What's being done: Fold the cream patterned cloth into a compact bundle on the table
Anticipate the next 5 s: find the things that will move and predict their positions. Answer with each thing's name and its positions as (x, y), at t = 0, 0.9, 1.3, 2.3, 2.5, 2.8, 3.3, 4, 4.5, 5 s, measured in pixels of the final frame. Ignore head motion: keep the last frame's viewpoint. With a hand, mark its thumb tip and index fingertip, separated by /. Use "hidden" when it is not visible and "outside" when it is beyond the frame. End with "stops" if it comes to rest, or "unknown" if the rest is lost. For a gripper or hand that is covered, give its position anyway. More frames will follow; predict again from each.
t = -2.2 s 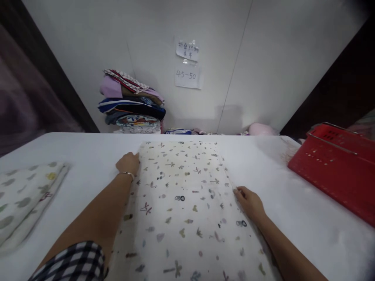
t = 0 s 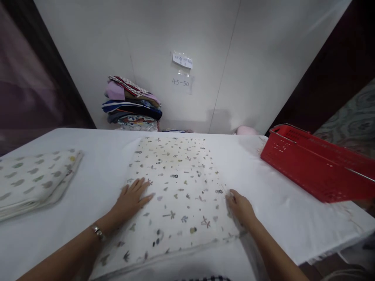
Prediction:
left hand: (150, 196)/(151, 183) (184, 255)/(189, 235) (184, 252)/(188, 235) (176, 250)/(175, 252) (176, 252)/(174, 256) (150, 216)/(149, 207) (148, 202)/(144, 191) (159, 179)/(154, 177) (192, 173)/(193, 173) (190, 170)/(191, 172)
right hand: (228, 195)/(229, 191) (250, 217)/(244, 212) (250, 218)/(246, 215) (242, 221)/(239, 211) (242, 222)/(239, 212) (242, 221)/(238, 212) stops

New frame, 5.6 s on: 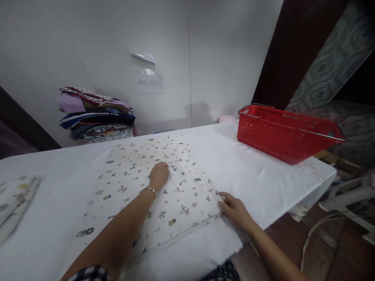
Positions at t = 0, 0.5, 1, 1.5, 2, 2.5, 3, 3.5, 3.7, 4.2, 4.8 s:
left hand: (165, 167)/(167, 169) (169, 168)/(169, 167) (140, 178)/(130, 173) (109, 186)/(96, 186) (125, 175)/(117, 171) (128, 169)/(121, 164) (125, 167)/(118, 165) (125, 163)/(116, 162) stops
right hand: (221, 202)/(217, 195) (221, 202)/(218, 196) (221, 203)/(217, 196) (221, 203)/(218, 197) (221, 204)/(219, 196) (203, 175)/(203, 170) (176, 162)/(180, 155) (176, 155)/(181, 149) (175, 151)/(180, 146) (172, 145)/(178, 140) (170, 156)/(175, 149)

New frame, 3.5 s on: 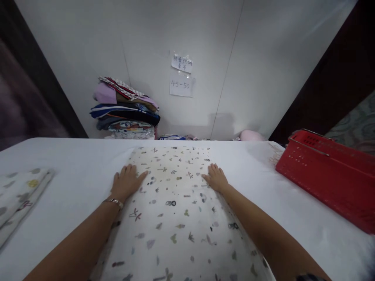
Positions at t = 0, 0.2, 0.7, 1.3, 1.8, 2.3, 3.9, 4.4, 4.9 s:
cream cloth with small printed motifs: (176, 211) (176, 211) (176, 211) (176, 211) (176, 211) (176, 211) (182, 235) (185, 242) (179, 245)
left hand: (146, 173)/(136, 167) (146, 173)/(137, 167) (146, 173)/(136, 167) (146, 173)/(136, 166) (149, 216)/(145, 196) outside/(113, 250) outside outside outside
right hand: (203, 174)/(209, 166) (202, 169)/(207, 162) (199, 160)/(205, 154) (198, 176)/(202, 166) (226, 242)/(223, 216) (235, 257)/(231, 228) outside unknown

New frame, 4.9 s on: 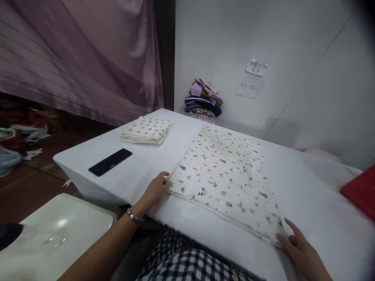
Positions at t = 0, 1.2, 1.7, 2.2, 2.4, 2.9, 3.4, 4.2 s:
left hand: (169, 181)/(170, 175) (201, 199)/(201, 200) (206, 203)/(208, 202) (208, 200)/(207, 202) (208, 200)/(207, 203) (207, 204)/(206, 205) (189, 196)/(197, 197) (171, 184)/(180, 180)

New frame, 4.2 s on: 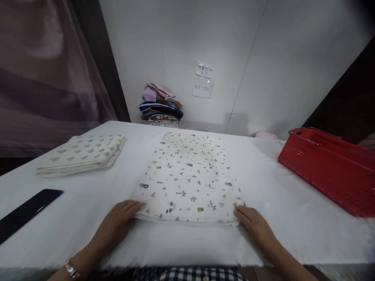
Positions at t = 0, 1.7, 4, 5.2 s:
cream cloth with small printed motifs: (191, 176) (193, 163) (216, 182) (216, 182)
left hand: (131, 216)/(143, 205) (168, 138)/(166, 139) (192, 213)/(190, 218) (173, 180)/(173, 180)
right hand: (246, 219)/(234, 213) (227, 146)/(225, 144) (258, 160)/(259, 157) (181, 182)/(181, 182)

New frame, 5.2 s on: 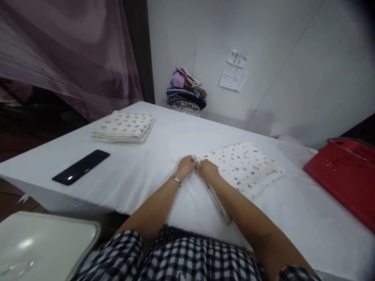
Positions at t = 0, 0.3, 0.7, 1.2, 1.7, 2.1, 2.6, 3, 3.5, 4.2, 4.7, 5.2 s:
cream cloth with small printed motifs: (237, 173) (237, 172) (236, 171) (235, 171) (234, 170) (234, 172) (234, 172) (230, 172) (228, 172) (212, 154) (214, 152) (215, 153)
left hand: (194, 163)/(194, 163) (195, 161)/(194, 161) (195, 160)/(194, 160) (194, 157)/(195, 161) (195, 154)/(194, 158) (194, 153)/(194, 156) (193, 154)/(192, 154) (193, 153)/(192, 154) (193, 153)/(191, 154) (177, 149)/(174, 151) stops
right hand: (202, 167)/(202, 167) (206, 168)/(204, 171) (203, 170)/(199, 170) (201, 170)/(196, 169) (207, 190)/(206, 174) (223, 214)/(221, 200) (232, 215)/(226, 207) (279, 172)/(279, 173) (271, 160)/(273, 162) unknown

